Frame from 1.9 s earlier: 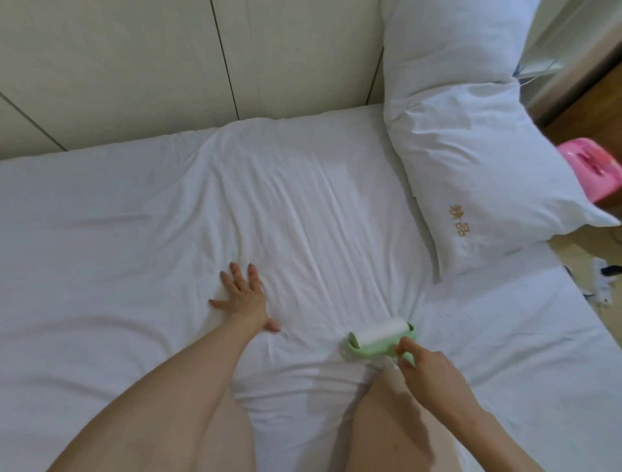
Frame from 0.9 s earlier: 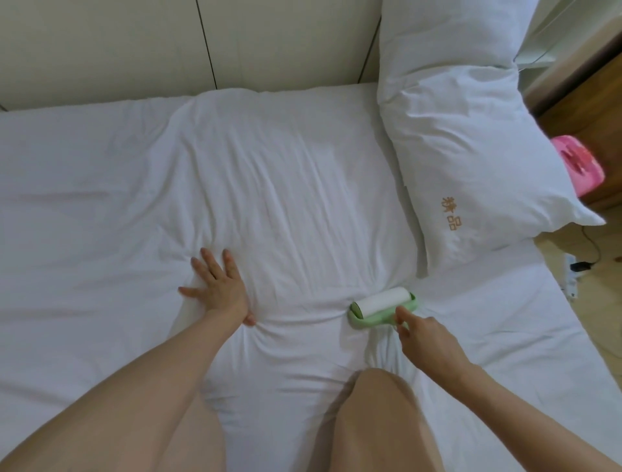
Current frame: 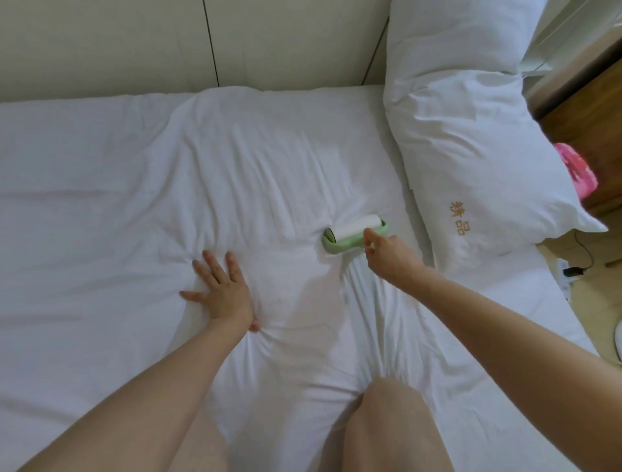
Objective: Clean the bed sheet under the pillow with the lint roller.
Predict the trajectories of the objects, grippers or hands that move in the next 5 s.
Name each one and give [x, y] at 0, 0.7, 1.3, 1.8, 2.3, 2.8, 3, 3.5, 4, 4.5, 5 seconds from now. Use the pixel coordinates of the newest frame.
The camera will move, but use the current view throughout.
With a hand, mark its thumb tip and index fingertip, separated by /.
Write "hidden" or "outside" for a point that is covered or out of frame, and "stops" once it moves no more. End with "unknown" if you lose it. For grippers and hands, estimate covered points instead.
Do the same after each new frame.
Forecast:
green and white lint roller: [356, 235] [314, 141] [306, 111] [324, 174] [263, 143] [226, 92] [249, 129] [259, 156] [255, 151] [244, 172] [270, 252]
left hand: [261, 328]/[222, 255] [241, 259]/[205, 193] [241, 260]/[207, 192] [240, 259]/[207, 190] [242, 258]/[207, 192] [245, 257]/[206, 192] [244, 257]/[206, 191] [243, 256]/[205, 191] [244, 256]/[206, 190] [219, 286]/[184, 217] [214, 314]/[177, 236]
right hand: [373, 245]/[369, 241] [325, 155]/[324, 151] [315, 124]/[314, 121] [345, 213]/[334, 187] [278, 166]/[273, 148] [246, 98]/[241, 100] [262, 148]/[260, 140] [273, 167]/[271, 161] [267, 172]/[264, 159] [260, 183]/[259, 176] [281, 294]/[274, 268]

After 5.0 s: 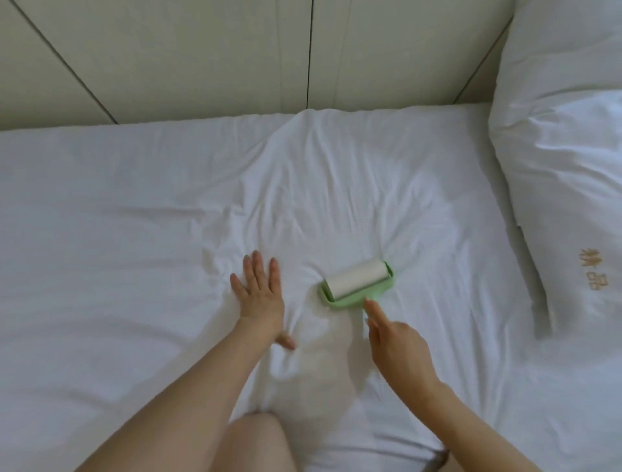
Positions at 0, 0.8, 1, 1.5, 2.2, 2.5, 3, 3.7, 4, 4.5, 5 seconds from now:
green and white lint roller: [358, 285] [346, 272] [366, 326] [383, 366] [405, 386] [349, 305] [399, 409] [367, 396] [357, 443] [281, 264] [277, 266]
left hand: [295, 342]/[265, 258] [290, 364]/[271, 279] [292, 367]/[269, 278] [290, 365]/[268, 279] [290, 368]/[269, 278] [292, 368]/[271, 278] [294, 365]/[271, 277] [299, 362]/[273, 275] [280, 356]/[267, 300] [207, 341]/[206, 307] [197, 337]/[201, 302]
right hand: [369, 332]/[361, 303] [356, 301]/[352, 277] [379, 363]/[373, 335] [400, 400]/[386, 377] [427, 420]/[411, 390] [366, 325]/[360, 307] [412, 463]/[410, 410] [370, 448]/[358, 412] outside/[376, 453] [290, 289]/[290, 271] unknown

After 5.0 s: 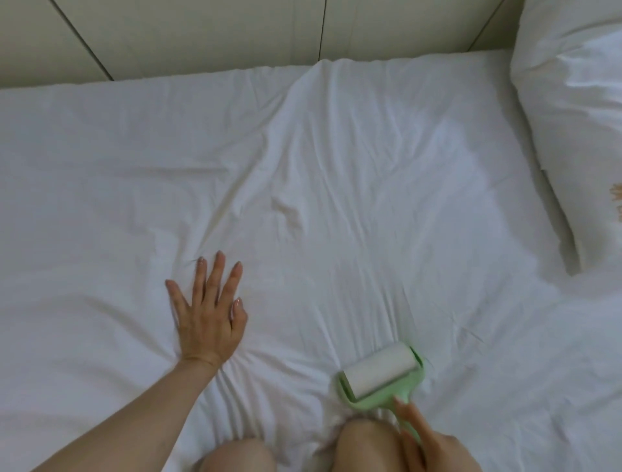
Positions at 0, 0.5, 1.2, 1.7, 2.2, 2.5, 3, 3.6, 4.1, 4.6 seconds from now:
green and white lint roller: [312, 219] [308, 220] [363, 361] [308, 312] [273, 232] [293, 279] [236, 138] [340, 203] [291, 117] [297, 146]
left hand: [234, 296]/[233, 262] [234, 297]/[233, 263] [231, 296]/[230, 262] [220, 289]/[209, 261] [211, 291]/[199, 263] [211, 291]/[198, 263] [209, 293]/[197, 264] [274, 185]/[280, 166] [204, 125]/[209, 109] [195, 120]/[186, 98]

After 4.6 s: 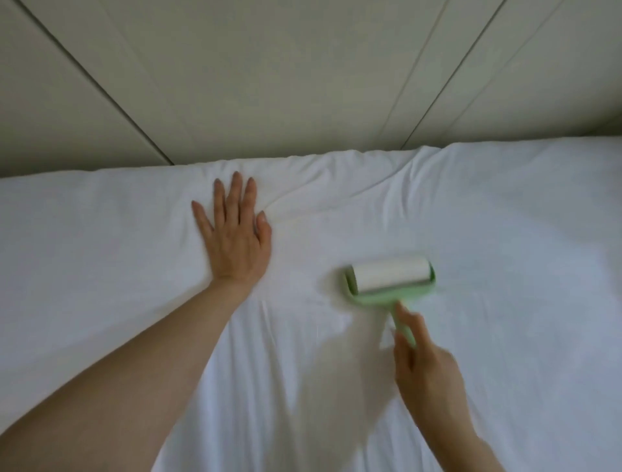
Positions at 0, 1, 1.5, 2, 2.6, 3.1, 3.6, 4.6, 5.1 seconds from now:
green and white lint roller: [391, 281] [374, 303] [266, 221] [296, 268] [289, 262] [253, 210] [230, 171] [247, 263] [246, 267]
left hand: [257, 216]/[247, 185] [219, 162]/[218, 164] [205, 166]/[204, 159] [190, 242]/[189, 210] [183, 243]/[180, 210] [184, 244]/[181, 211] [185, 244]/[182, 211] stops
right hand: [396, 334]/[390, 303] [375, 360]/[371, 330] [282, 247]/[276, 222] [313, 303]/[303, 275] [302, 312]/[292, 285] [266, 250]/[260, 221] [243, 206]/[241, 179] [229, 313]/[238, 285] [239, 316]/[247, 279]

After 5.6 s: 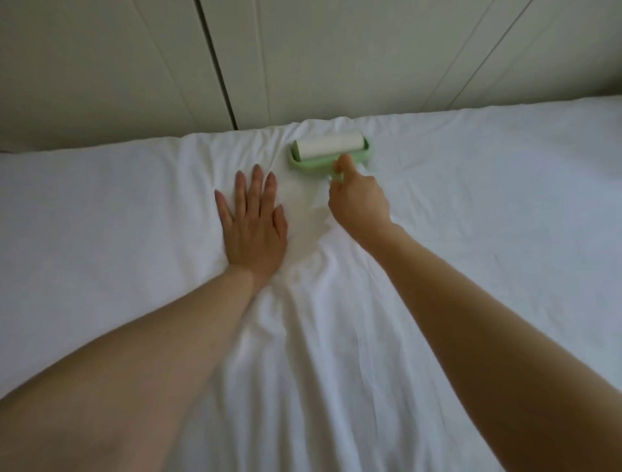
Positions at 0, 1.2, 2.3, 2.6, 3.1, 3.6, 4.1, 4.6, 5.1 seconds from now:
green and white lint roller: [329, 153] [403, 374] outside [399, 361] outside outside [415, 424] outside [390, 393]
left hand: [278, 208]/[267, 176] [284, 316]/[271, 278] [302, 408]/[297, 361] [279, 436]/[274, 388] [280, 456]/[259, 408] [294, 455]/[290, 401] [259, 442]/[266, 392] [259, 442]/[267, 393] [254, 445]/[266, 396]
right hand: [339, 178]/[338, 155] [416, 428]/[404, 388] outside [412, 397]/[411, 366] outside outside outside/[428, 432] outside [404, 446]/[401, 405]

